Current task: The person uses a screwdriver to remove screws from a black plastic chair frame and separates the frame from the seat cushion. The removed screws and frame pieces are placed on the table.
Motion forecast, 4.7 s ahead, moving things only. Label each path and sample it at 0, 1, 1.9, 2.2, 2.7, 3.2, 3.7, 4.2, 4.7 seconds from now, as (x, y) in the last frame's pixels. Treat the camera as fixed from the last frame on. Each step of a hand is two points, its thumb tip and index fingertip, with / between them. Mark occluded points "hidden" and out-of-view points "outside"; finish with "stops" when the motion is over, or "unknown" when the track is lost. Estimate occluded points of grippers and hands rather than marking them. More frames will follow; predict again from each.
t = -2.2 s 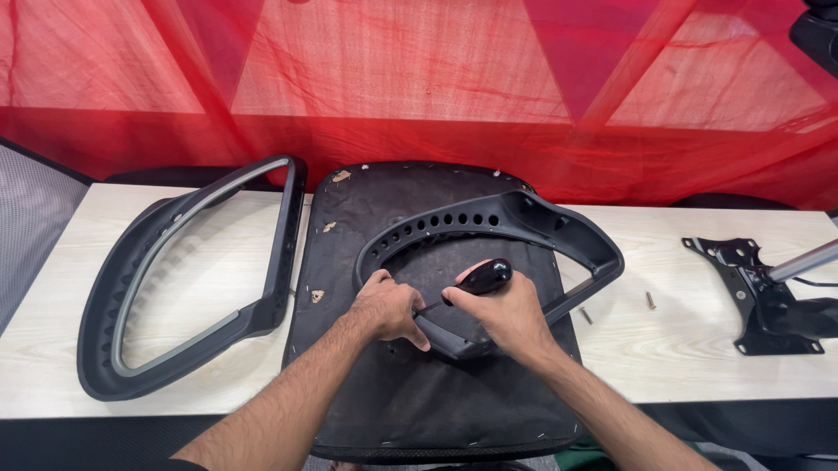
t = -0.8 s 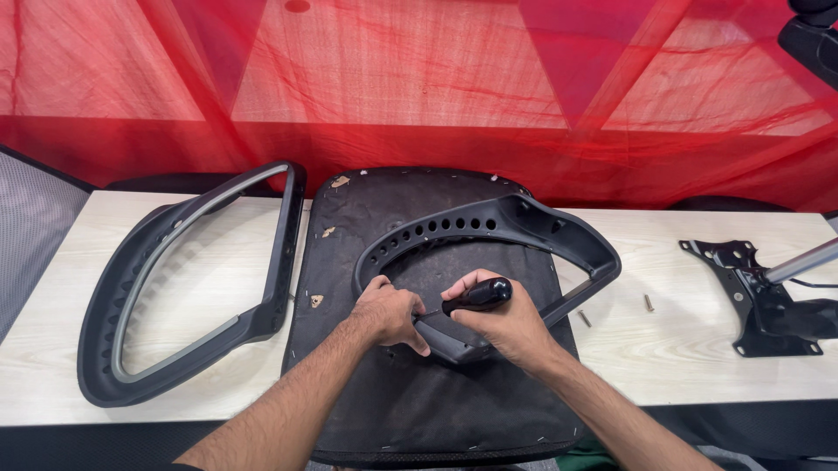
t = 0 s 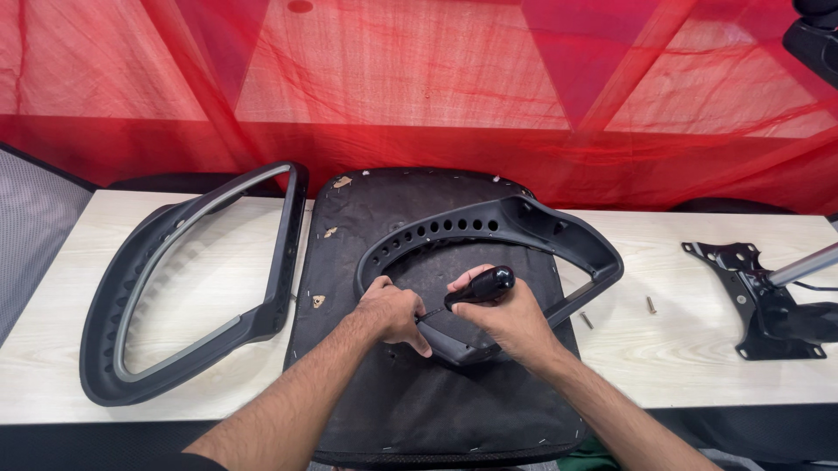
black-handled screwdriver: (483, 285) (461, 289) (467, 290) (471, 292) (475, 283) (480, 284) (476, 282) stops
left hand: (427, 361)/(418, 319) (425, 368)/(402, 331) (426, 368)/(405, 331) (424, 367)/(403, 332) (426, 363)/(405, 332) (426, 362)/(406, 329) stops
right hand: (453, 309)/(454, 292) (436, 313)/(446, 297) (436, 313)/(442, 291) (439, 316)/(447, 304) (441, 312)/(447, 291) stops

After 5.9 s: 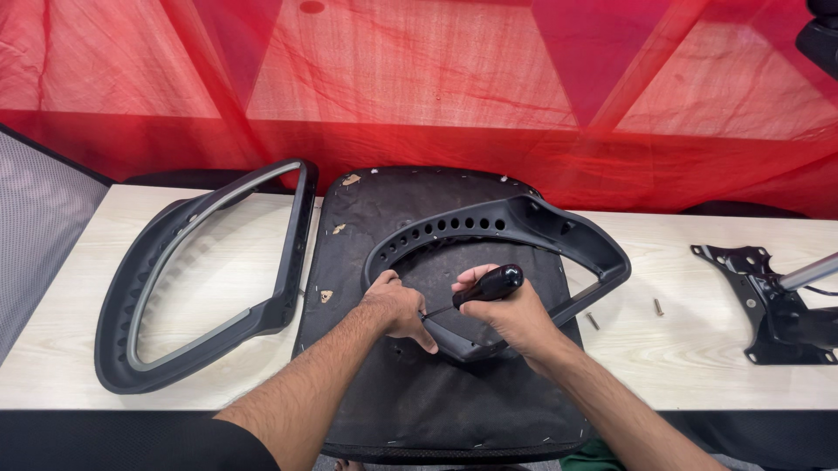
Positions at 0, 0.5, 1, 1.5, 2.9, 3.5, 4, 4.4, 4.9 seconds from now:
black-handled screwdriver: (488, 285) (510, 282) (536, 285) (527, 273) (455, 257) (455, 257) (455, 264) stops
left hand: (432, 357)/(416, 317) (428, 320)/(425, 318) (446, 313)/(436, 315) (389, 262)/(375, 239) (383, 274)/(390, 300) (384, 278)/(388, 301) (384, 277)/(388, 301) (374, 268)/(388, 295) (376, 269)/(389, 298)
right hand: (461, 310)/(458, 284) (483, 304)/(481, 284) (507, 302)/(507, 285) (500, 283)/(502, 272) (424, 277)/(436, 276) (424, 277)/(430, 269) (425, 282)/(426, 266) (427, 280)/(433, 268) (426, 281)/(430, 273)

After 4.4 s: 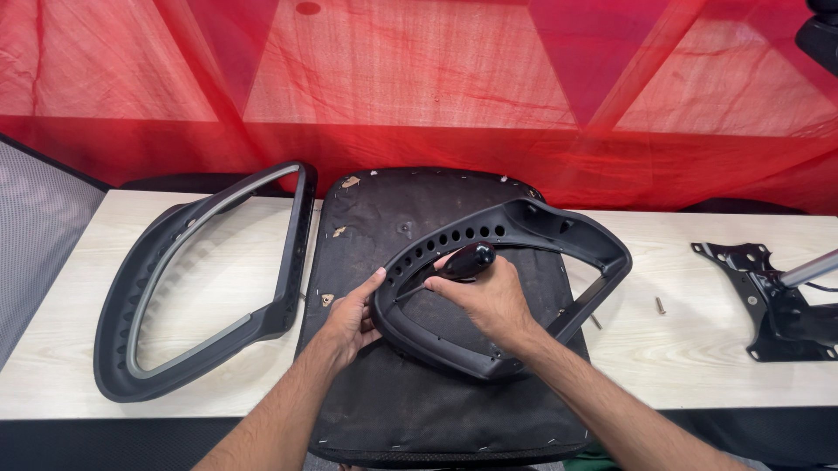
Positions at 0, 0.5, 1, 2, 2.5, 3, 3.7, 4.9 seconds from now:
left hand: (377, 274)/(392, 300) (379, 274)/(393, 303) (379, 273)/(392, 302) (377, 272)/(391, 300) (378, 272)/(392, 299) (379, 272)/(391, 299) (379, 271)/(392, 299) (389, 296)/(377, 260)

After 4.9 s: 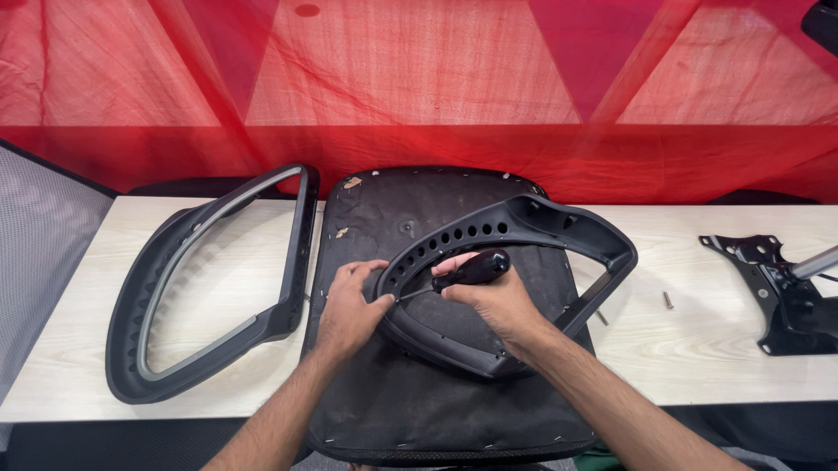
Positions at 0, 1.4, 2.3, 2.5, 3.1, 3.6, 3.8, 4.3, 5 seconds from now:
black-handled screwdriver: (469, 273) (520, 282) (529, 281) (531, 282) (534, 286) (544, 291) (552, 290) (542, 264) (482, 255)
black perforated plastic armrest frame: (492, 222) (499, 225) (496, 225) (497, 224) (496, 224) (503, 225) (503, 225) (490, 224) (471, 230)
left hand: (393, 298)/(381, 262) (402, 310)/(391, 304) (399, 306)/(389, 310) (400, 306)/(390, 308) (394, 311)/(385, 307) (457, 311)/(446, 316) (470, 309)/(459, 306) (397, 289)/(393, 245) (408, 285)/(396, 279)
right hand: (445, 295)/(439, 275) (494, 301)/(490, 284) (503, 298)/(501, 283) (503, 301)/(501, 285) (507, 304)/(505, 288) (517, 308)/(514, 294) (524, 306)/(521, 290) (519, 275)/(521, 262) (459, 267)/(461, 255)

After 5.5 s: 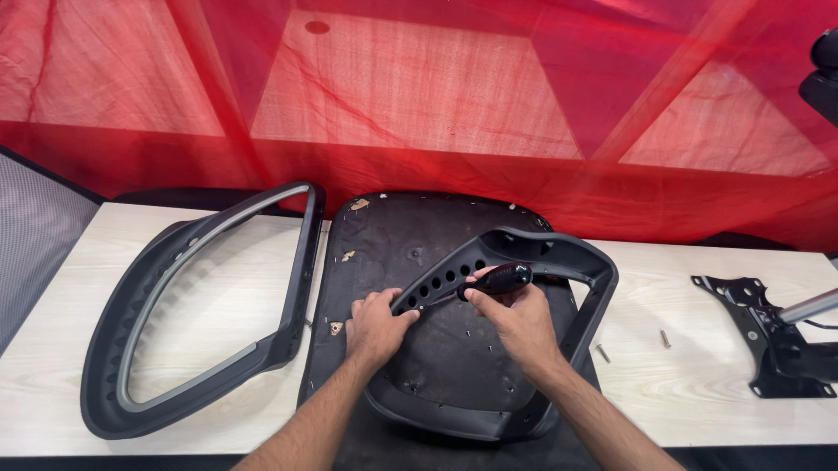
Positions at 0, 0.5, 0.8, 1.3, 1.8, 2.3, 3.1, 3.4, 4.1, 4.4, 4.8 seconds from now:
black-handled screwdriver: (494, 281) (472, 271) (480, 268) (469, 276) (475, 268) (478, 262) (476, 269) (475, 276) (479, 272) (484, 270) (475, 274)
black perforated plastic armrest frame: (473, 259) (457, 257) (455, 257) (453, 255) (453, 259) (452, 260) (456, 258) stops
left hand: (415, 314)/(399, 294) (419, 311)/(396, 295) (423, 313)/(395, 296) (422, 313)/(393, 294) (408, 323)/(404, 275) (410, 319)/(406, 310) (407, 322)/(403, 313) (409, 322)/(404, 311) (406, 322)/(403, 312) (409, 319)/(407, 310) (409, 317)/(406, 305)
right hand: (470, 293)/(472, 282) (449, 290)/(464, 288) (446, 284)/(468, 295) (441, 294)/(449, 284) (443, 288)/(458, 286) (444, 284)/(462, 286) (446, 290)/(450, 282) (445, 300)/(444, 286) (449, 297)/(449, 282) (451, 288)/(459, 288) (450, 299)/(444, 282)

